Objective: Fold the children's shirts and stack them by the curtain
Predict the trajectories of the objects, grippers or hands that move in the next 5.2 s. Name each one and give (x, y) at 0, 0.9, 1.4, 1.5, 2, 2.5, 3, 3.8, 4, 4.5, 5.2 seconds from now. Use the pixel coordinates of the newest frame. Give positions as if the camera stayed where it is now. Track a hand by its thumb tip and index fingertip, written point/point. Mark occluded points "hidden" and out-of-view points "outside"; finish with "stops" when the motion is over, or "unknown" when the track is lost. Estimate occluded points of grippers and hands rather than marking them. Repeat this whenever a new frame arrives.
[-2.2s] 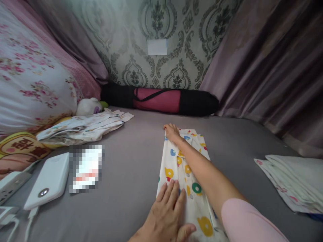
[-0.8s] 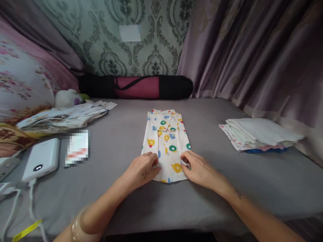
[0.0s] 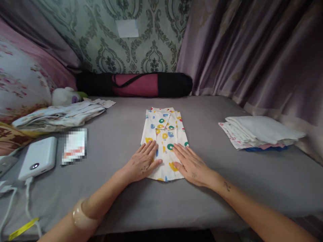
white children's shirt with colorful letter print: (165, 141) (166, 144) (166, 139) (165, 138) (165, 142) (165, 138) (165, 132) stops
left hand: (162, 161)/(159, 146) (156, 184)/(164, 174) (159, 168)/(160, 170) (158, 164)/(159, 167) (138, 171)/(150, 160) (142, 157)/(149, 156) (145, 140)/(143, 143) (151, 142)/(153, 137) (159, 148)/(161, 137) (158, 150)/(161, 137) (166, 146)/(165, 135)
right hand: (176, 163)/(171, 148) (185, 180)/(173, 175) (171, 183)/(169, 166) (173, 175)/(170, 164) (192, 167)/(178, 155) (194, 158)/(182, 151) (188, 141)/(186, 136) (177, 147)/(169, 139) (170, 154)/(160, 142) (172, 152)/(161, 143) (176, 147)/(167, 137)

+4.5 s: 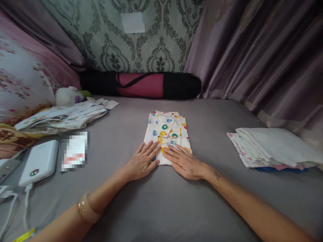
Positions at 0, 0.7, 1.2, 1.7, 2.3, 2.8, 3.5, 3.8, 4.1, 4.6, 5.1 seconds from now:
left hand: (159, 162)/(162, 147) (167, 159)/(167, 145) (140, 151)/(143, 143) (133, 149)/(137, 144) (135, 151)/(140, 144) (156, 170)/(161, 158) (165, 165)/(170, 153) (164, 163)/(169, 150) (164, 167)/(169, 156) (164, 162)/(170, 158) (146, 158)/(158, 152)
right hand: (173, 166)/(162, 155) (178, 159)/(169, 148) (166, 159)/(156, 149) (156, 156)/(148, 150) (151, 155)/(142, 145) (174, 166)/(164, 156) (180, 160)/(174, 147) (179, 162)/(171, 147) (176, 165)/(169, 151) (180, 164)/(171, 152) (186, 161)/(174, 150)

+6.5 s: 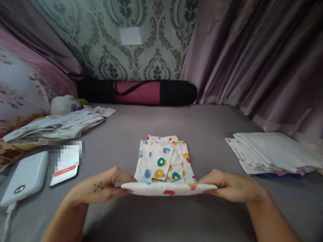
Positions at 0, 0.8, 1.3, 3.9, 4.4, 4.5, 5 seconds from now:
white children's shirt with colorful letter print: (165, 169) (164, 151) (164, 152) (163, 154) stops
left hand: (133, 191)/(134, 196) (143, 143)/(145, 145) (144, 142)/(143, 141) unknown
right hand: (203, 192)/(195, 198) (185, 142)/(183, 144) (183, 141)/(184, 141) (186, 162)/(183, 160) stops

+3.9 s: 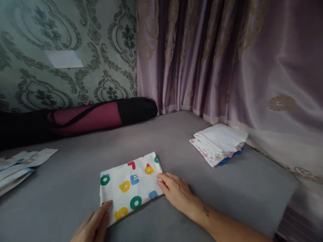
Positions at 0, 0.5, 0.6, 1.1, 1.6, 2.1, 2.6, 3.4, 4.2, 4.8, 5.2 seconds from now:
right hand: (160, 182)/(157, 180) (161, 182)/(157, 181) (161, 182)/(157, 181) (161, 181)/(157, 179) (162, 181)/(159, 177) (148, 175)/(143, 173) (134, 177)/(131, 165) (134, 175)/(139, 160) (135, 173)/(144, 158) (149, 157)/(149, 152) (144, 162)/(143, 157)

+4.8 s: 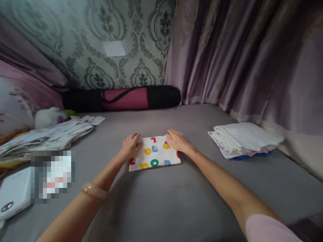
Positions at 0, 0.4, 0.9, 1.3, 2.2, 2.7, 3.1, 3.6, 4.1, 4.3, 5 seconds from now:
white children's shirt with colorful letter print: (154, 152) (153, 152) (154, 151) (153, 135) (153, 149) stops
left hand: (141, 143)/(140, 138) (144, 143)/(141, 139) (141, 140)/(140, 139) (137, 127)/(137, 124) (134, 153)/(142, 149) (146, 159)/(146, 160) (144, 158)/(144, 161) (145, 155)/(145, 157) (146, 157)/(149, 158) (147, 158)/(151, 160) (147, 159)/(156, 156)
right hand: (168, 137)/(168, 133) (162, 140)/(162, 136) (165, 139)/(163, 134) (168, 127)/(164, 124) (171, 149)/(162, 150) (160, 158)/(159, 159) (160, 155)/(160, 157) (159, 154)/(159, 156) (158, 156)/(156, 156) (158, 156)/(157, 157) (161, 153)/(159, 156)

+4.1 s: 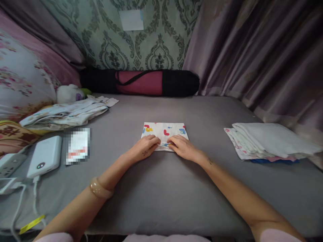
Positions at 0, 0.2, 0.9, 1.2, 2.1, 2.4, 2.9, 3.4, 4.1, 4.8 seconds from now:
left hand: (158, 145)/(160, 146) (158, 146)/(162, 148) (158, 146)/(166, 145) (157, 146)/(167, 147) (155, 155)/(166, 148) (156, 155)/(166, 149) (159, 143)/(162, 143) (155, 146)/(159, 142) (151, 145)/(155, 141) (166, 133)/(164, 126)
right hand: (169, 146)/(168, 145) (170, 145)/(168, 146) (172, 142)/(170, 146) (173, 143)/(171, 144) (184, 144)/(180, 144) (174, 143)/(169, 144) (164, 143)/(167, 142) (164, 144)/(167, 141) (173, 146)/(170, 143) (167, 135)/(164, 127)

